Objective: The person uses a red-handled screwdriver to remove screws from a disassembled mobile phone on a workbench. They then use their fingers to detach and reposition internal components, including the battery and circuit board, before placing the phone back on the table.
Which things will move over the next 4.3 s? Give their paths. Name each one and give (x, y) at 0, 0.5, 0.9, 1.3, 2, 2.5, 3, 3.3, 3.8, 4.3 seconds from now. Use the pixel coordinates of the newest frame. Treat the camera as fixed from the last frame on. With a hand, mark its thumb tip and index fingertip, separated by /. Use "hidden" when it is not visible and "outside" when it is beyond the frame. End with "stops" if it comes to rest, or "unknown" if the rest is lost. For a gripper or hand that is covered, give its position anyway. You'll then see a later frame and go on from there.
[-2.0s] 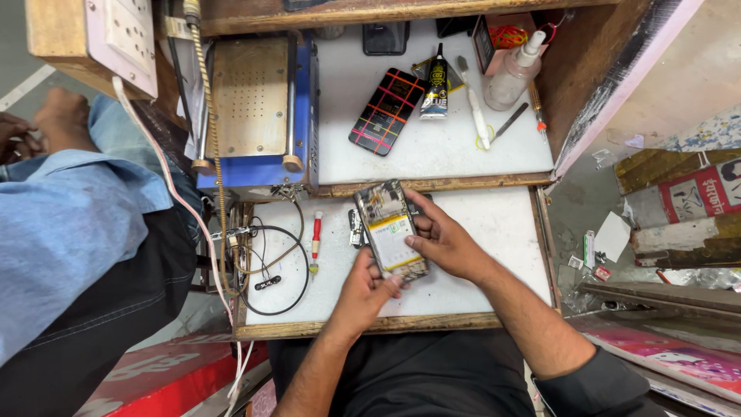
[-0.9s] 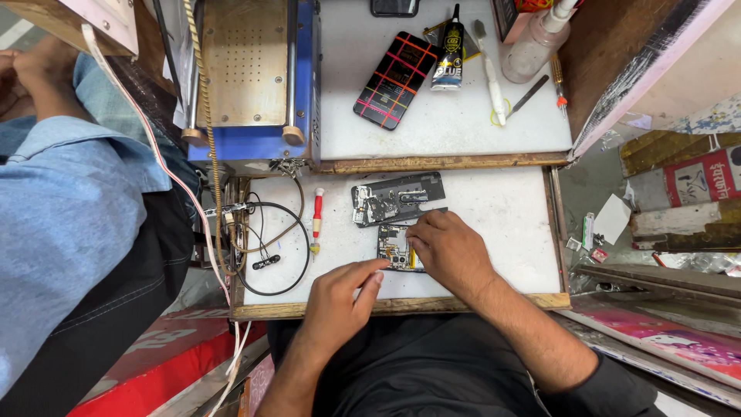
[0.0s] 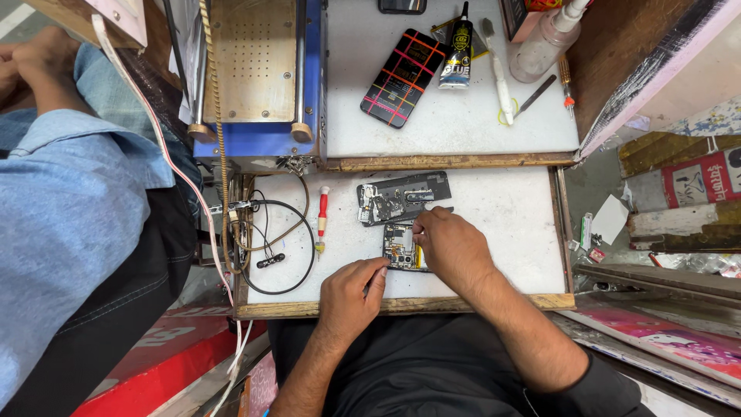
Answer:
right hand: (417, 237)/(421, 235) (425, 239)/(420, 233) (419, 243)/(419, 236) (417, 237)/(421, 235) (420, 240)/(422, 225) (422, 241)/(422, 230) (428, 239)/(423, 226) (427, 240)/(423, 227) (425, 239)/(424, 225) (428, 253)/(432, 239)

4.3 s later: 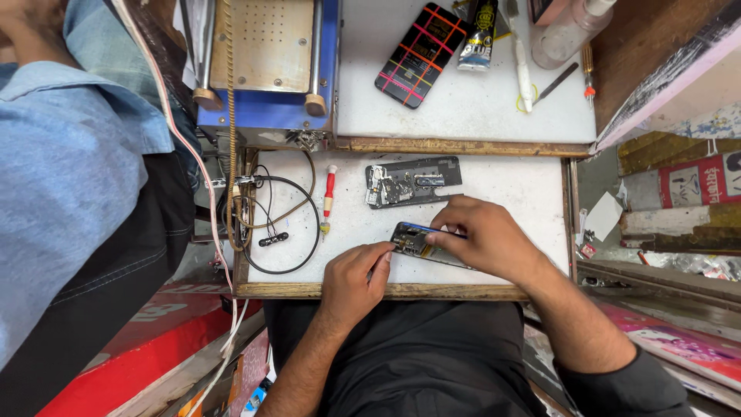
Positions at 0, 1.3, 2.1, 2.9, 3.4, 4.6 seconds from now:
opened phone with exposed battery: (438, 246) (446, 200) (457, 203) (443, 202) (426, 220) (418, 246)
left hand: (386, 255)/(388, 246) (437, 216)/(436, 185) (430, 234)/(425, 201) (410, 238)/(407, 201) (386, 227)/(393, 208) (369, 268)/(368, 245)
right hand: (434, 240)/(439, 227) (471, 200)/(451, 183) (471, 195)/(466, 177) (478, 198)/(456, 171) (504, 186)/(482, 166) (405, 268)/(400, 244)

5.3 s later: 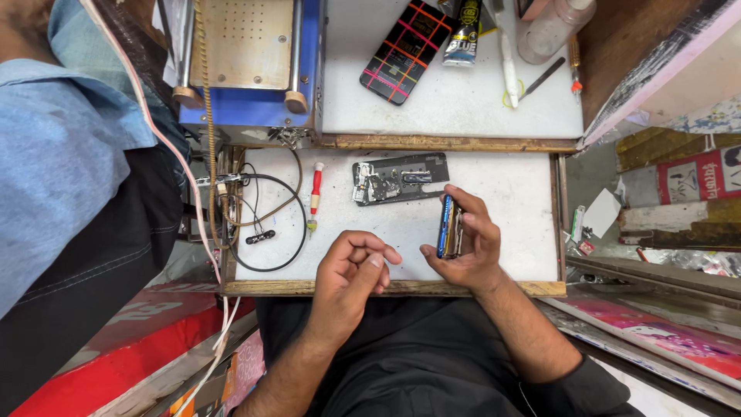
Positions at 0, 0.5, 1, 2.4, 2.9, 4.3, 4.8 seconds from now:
left hand: (376, 256)/(380, 248) (283, 177)/(275, 166) (269, 146)/(260, 139) (260, 147)/(252, 141) (257, 160)/(247, 141) (421, 248)/(423, 235) (419, 253)/(423, 234)
right hand: (419, 247)/(461, 215) (421, 240)/(465, 212) (421, 241)/(461, 212) (413, 246)/(452, 215) (412, 246)/(450, 218) (407, 242)/(445, 226) (407, 236)/(439, 222)

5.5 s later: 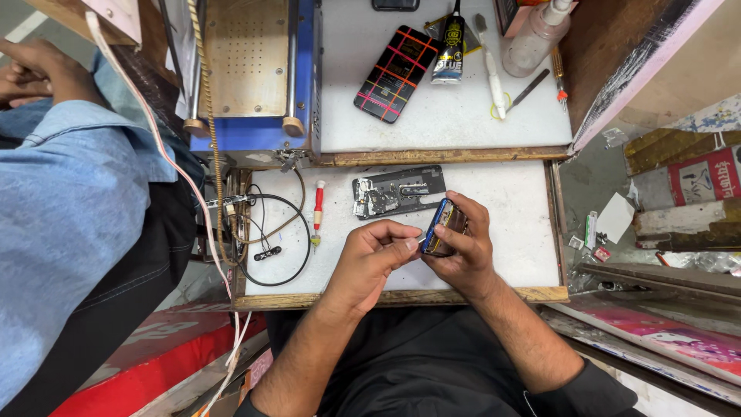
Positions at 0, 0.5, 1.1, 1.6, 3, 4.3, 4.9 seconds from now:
opened phone with exposed battery: (445, 228) (428, 227) (443, 229) (447, 232) (441, 205) (423, 233) (412, 249)
left hand: (412, 244)/(417, 234) (288, 169)/(276, 163) (389, 234)/(393, 236) (396, 237)/(397, 243) (392, 205)/(392, 213) (390, 255)/(381, 236) (380, 283)/(377, 274)
right hand: (410, 245)/(437, 228) (411, 254)/(408, 226) (415, 255)/(406, 211) (418, 256)/(410, 219) (415, 232)/(408, 190) (399, 261)/(392, 221) (403, 262)/(396, 254)

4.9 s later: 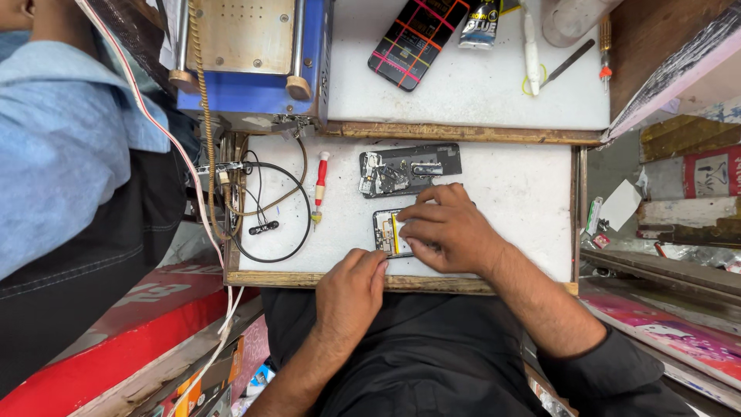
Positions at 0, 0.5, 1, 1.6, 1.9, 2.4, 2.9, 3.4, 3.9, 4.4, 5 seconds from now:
left hand: (384, 264)/(381, 255) (388, 264)/(383, 255) (385, 260)/(378, 248) (387, 262)/(380, 252) (387, 262)/(378, 249) (371, 247)/(374, 227) (376, 248)/(381, 226) (379, 233)/(381, 223) (382, 242)/(382, 234) (385, 252)/(383, 245) (369, 242)/(380, 227)
right hand: (411, 244)/(404, 235) (410, 246)/(403, 237) (405, 251)/(394, 242) (400, 253)/(395, 238) (408, 253)/(394, 246) (410, 249)/(396, 247) (410, 265)/(398, 246) (409, 264)/(399, 246) (409, 259)/(402, 247) (413, 258)/(409, 247) (410, 262)/(393, 250)

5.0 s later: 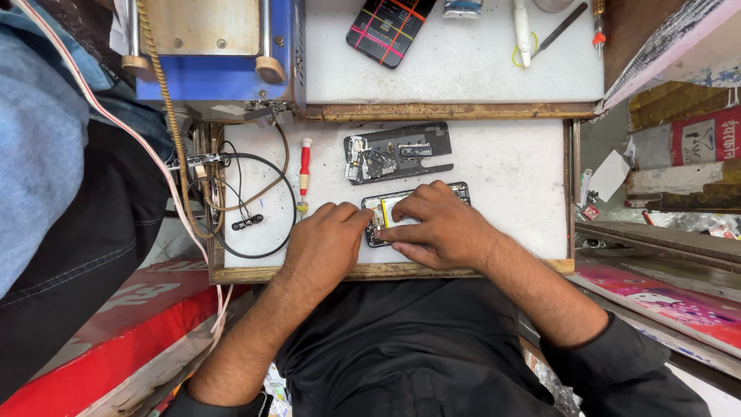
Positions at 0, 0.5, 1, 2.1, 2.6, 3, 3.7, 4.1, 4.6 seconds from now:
opened phone with exposed battery: (416, 214) (417, 216) (417, 216) (416, 217) (416, 220) (416, 228) (417, 212) (425, 217) (455, 204)
small circuit board: hidden hidden hidden (380, 234) (364, 252) (379, 250) (349, 203) (351, 232) (408, 230)
left hand: (359, 230)/(369, 214) (368, 224)/(370, 213) (363, 216)/(366, 217) (377, 231)/(374, 220) (360, 260)/(362, 244) (367, 252)/(372, 239) (361, 213)/(362, 195) (371, 230)/(372, 211) (409, 245)/(413, 225)
right hand: (401, 248)/(384, 238) (396, 246)/(383, 231) (395, 245)/(392, 233) (398, 244)/(395, 234) (400, 246)/(391, 235) (401, 255)/(393, 246) (464, 186)/(457, 181) (483, 242)/(488, 212) (511, 218)/(521, 199)

